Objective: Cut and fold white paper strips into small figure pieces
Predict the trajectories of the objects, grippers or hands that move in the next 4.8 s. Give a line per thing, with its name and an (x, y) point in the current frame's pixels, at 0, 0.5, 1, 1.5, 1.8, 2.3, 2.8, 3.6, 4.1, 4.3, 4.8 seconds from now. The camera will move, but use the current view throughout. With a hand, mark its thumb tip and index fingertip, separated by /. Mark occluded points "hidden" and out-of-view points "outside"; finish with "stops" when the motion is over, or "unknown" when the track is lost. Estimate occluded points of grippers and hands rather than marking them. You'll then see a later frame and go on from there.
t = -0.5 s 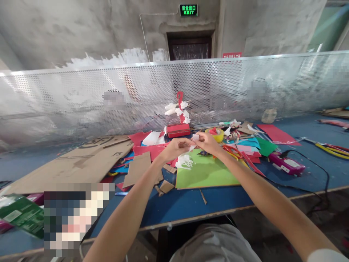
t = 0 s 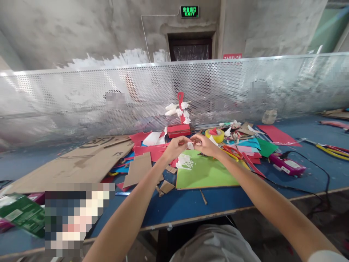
left hand: (189, 145)/(191, 144) (188, 145)/(189, 140) (187, 144)/(188, 142) (186, 145)/(190, 143) (186, 145)/(189, 143) (187, 147)/(189, 147) stops

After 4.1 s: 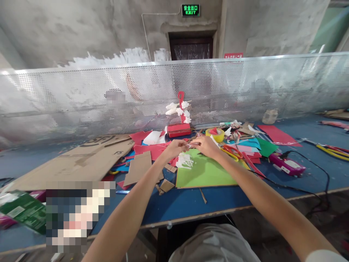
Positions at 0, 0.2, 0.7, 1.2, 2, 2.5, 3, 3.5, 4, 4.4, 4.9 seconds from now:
left hand: (191, 146)/(190, 149) (191, 146)/(189, 149) (191, 145)/(189, 148) (191, 145)/(189, 148) (190, 146)/(189, 148) (190, 146)/(188, 149) (189, 147)/(188, 149) (188, 147)/(187, 149) (188, 150)/(189, 151) (184, 152)/(187, 151) (183, 153)/(184, 154)
right hand: (191, 145)/(189, 145) (192, 144)/(190, 145) (191, 144)/(191, 144) (192, 140)/(197, 149) (191, 143)/(193, 146) (190, 146)/(190, 145) (192, 145)/(193, 151) (193, 142)/(194, 145) (192, 141)/(199, 151) (190, 146)/(198, 154) (212, 138)/(213, 135)

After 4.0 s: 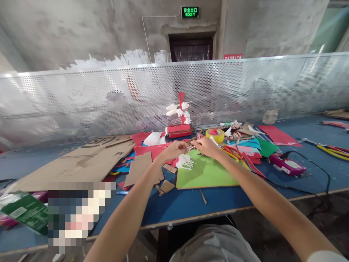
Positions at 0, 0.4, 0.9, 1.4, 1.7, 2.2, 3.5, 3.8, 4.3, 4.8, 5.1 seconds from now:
long white paper strip: (214, 140) (214, 140) (216, 147) (216, 146) (199, 138) (191, 144) (191, 146) (192, 145) (191, 149) (192, 147) (193, 147)
left hand: (189, 150)/(189, 152) (185, 152)/(187, 152) (183, 154)/(185, 154) (185, 148)/(184, 151) (192, 147)/(192, 143) (192, 145)/(191, 143) (191, 143)/(188, 141) (189, 145)/(187, 141) (190, 147)/(189, 150) stops
right hand: (192, 142)/(199, 151) (190, 146)/(198, 155) (212, 139)/(214, 136) (214, 140)/(212, 136) (199, 138)/(201, 134) (194, 140)/(194, 139) (193, 146)/(192, 142) (193, 144)/(193, 141) (192, 147)/(192, 146) (194, 150)/(188, 147) (193, 148)/(189, 148)

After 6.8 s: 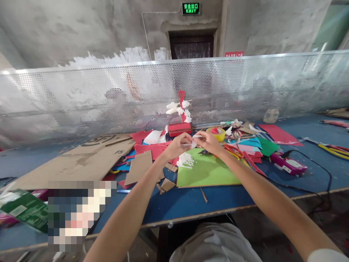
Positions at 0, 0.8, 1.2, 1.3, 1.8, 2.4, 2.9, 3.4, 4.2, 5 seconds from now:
long white paper strip: (195, 141) (190, 142) (188, 146) (188, 147) (189, 147) stops
left hand: (192, 148)/(192, 142) (190, 141)/(189, 140) (190, 142)/(190, 138) (190, 142)/(191, 139) (188, 144)/(189, 140) (187, 142)/(189, 140) (186, 144)/(190, 143) (188, 146)/(188, 147) stops
right hand: (194, 140)/(194, 140) (192, 146)/(189, 135) (192, 144)/(191, 137) (192, 143)/(191, 137) (192, 145)/(190, 138) (191, 145)/(191, 141) (194, 144)/(193, 142) (191, 151)/(188, 144) (192, 144)/(190, 144) (192, 143)/(192, 143)

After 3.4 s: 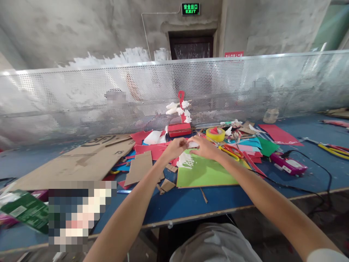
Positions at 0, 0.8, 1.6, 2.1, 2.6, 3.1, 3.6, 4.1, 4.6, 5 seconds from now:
right hand: (191, 151)/(188, 144) (192, 145)/(190, 144) (192, 143)/(192, 144) (192, 144)/(191, 144) (193, 143)/(192, 143) (192, 143)/(191, 143) (192, 140)/(194, 144) (191, 144)/(192, 145) (191, 142)/(193, 144) (191, 142)/(198, 150)

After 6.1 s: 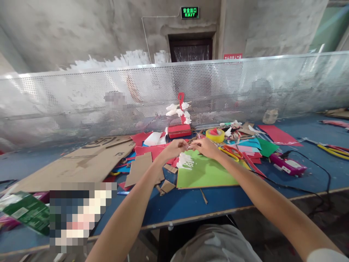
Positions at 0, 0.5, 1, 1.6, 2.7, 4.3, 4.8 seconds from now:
white paper sheet: (155, 138) (155, 138) (155, 138) (155, 138) (155, 138) hidden (162, 131)
right hand: (190, 146)/(191, 149) (192, 141)/(197, 149) (192, 144)/(193, 145) (191, 144)/(197, 152) (200, 133)/(208, 143) (202, 141)/(204, 143) (201, 141)/(205, 144)

